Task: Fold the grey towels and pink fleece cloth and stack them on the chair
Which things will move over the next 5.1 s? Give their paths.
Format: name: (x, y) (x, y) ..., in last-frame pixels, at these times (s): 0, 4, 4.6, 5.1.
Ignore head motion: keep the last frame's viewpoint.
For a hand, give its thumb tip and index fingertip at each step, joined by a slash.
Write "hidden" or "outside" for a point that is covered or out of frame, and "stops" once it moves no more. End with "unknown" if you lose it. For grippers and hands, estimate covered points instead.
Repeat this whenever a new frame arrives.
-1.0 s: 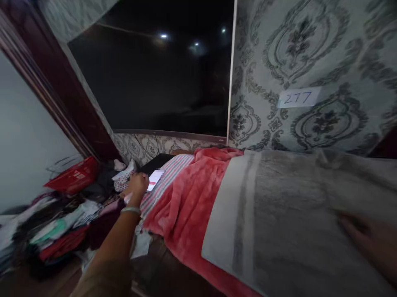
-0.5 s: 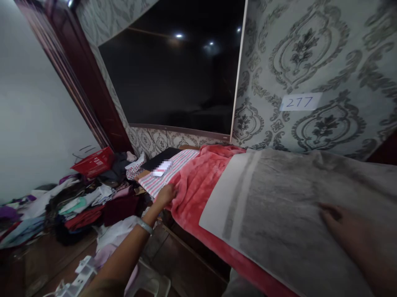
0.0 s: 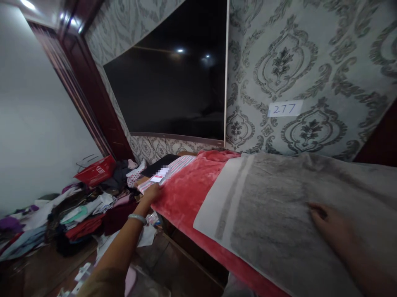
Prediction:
pink fleece cloth: (189, 190) (202, 173) (202, 173) outside
left hand: (161, 189)/(159, 190) (207, 169)/(207, 166) (374, 205)/(378, 189) outside
right hand: (312, 209)/(307, 207) (331, 242)/(320, 220) outside unknown

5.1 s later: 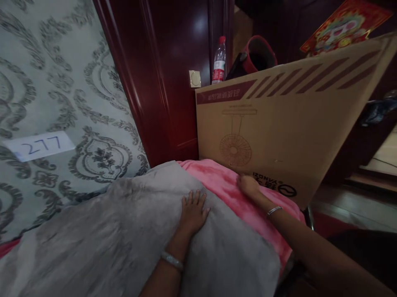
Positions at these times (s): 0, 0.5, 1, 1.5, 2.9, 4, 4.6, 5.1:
pink fleece cloth: (233, 190) (235, 190) (237, 200) (214, 202) (205, 198) (217, 190) (240, 194) (245, 195)
left hand: (209, 209)/(206, 196) (206, 203)/(206, 196) (200, 195)/(198, 191) (197, 193)/(198, 192) (192, 195)/(191, 194) (191, 188)/(190, 185) (201, 192)/(202, 190) (201, 193)/(201, 191)
right hand: (239, 178)/(239, 179) (242, 185)/(243, 185) (203, 219)/(205, 222) (182, 161)/(182, 162) (200, 164)/(199, 163) unknown

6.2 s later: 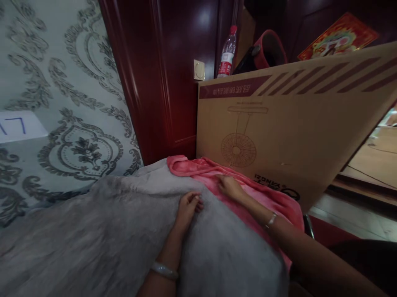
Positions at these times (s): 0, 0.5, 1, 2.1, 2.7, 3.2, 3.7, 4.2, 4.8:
grey towel with pale stripes: (136, 235) (136, 235) (136, 235) (136, 235) (118, 261) (134, 267) (134, 267) (134, 267) (144, 259)
pink fleece cloth: (248, 194) (242, 189) (238, 186) hidden hidden hidden hidden hidden hidden
left hand: (201, 196)/(200, 195) (200, 197)/(200, 197) (190, 204)/(191, 192) (191, 208)/(190, 195) (179, 204)/(169, 190) (172, 202)/(163, 191) (187, 228)/(187, 214) outside unknown
right hand: (221, 184)/(214, 178) (197, 166)/(194, 158) (195, 166)/(192, 164) unknown

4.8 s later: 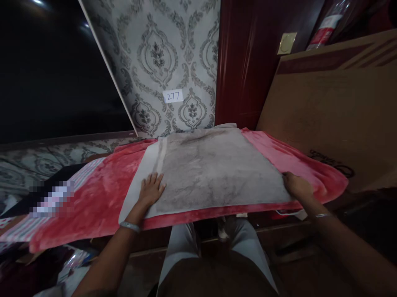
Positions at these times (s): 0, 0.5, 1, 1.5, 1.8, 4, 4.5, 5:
grey towel with pale stripes: (205, 172) (202, 174) (202, 174) (202, 174) (202, 174) (199, 166) stops
left hand: (163, 185)/(161, 176) (153, 193)/(149, 183) (180, 157)/(179, 152) (164, 151)/(163, 146) (164, 151)/(161, 145) (167, 138)/(165, 136) (167, 134)/(169, 137) unknown
right hand: (286, 176)/(286, 175) (221, 186)/(218, 176) (209, 168)/(207, 162) (208, 168)/(206, 163) (191, 153)/(188, 149) (195, 144)/(192, 145) (217, 135)/(214, 131) (213, 132)/(213, 125)

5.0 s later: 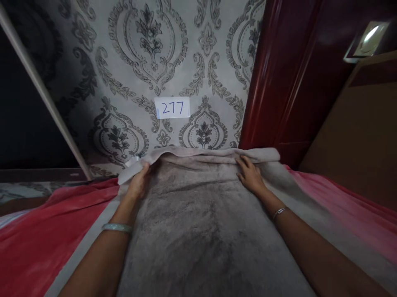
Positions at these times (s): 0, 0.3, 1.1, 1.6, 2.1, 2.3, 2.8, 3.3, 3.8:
grey towel with pale stripes: (208, 227) (209, 228) (218, 247) stops
right hand: (239, 170)/(236, 157) (237, 172)/(232, 163) (208, 197)/(205, 182) (248, 187)/(246, 176) (255, 258)/(243, 227) (324, 275)/(307, 242) outside outside outside

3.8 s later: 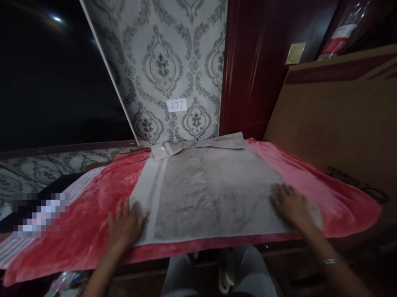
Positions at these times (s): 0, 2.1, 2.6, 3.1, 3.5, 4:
left hand: (146, 212)/(141, 201) (144, 171)/(146, 174) (144, 165)/(141, 169) (145, 165)/(142, 169) (164, 168)/(162, 158) (167, 166)/(168, 167)
right hand: (269, 195)/(270, 186) (258, 157)/(264, 160) (258, 152)/(264, 156) (259, 152)/(265, 156) (242, 158)/(243, 151) (239, 160)/(237, 161)

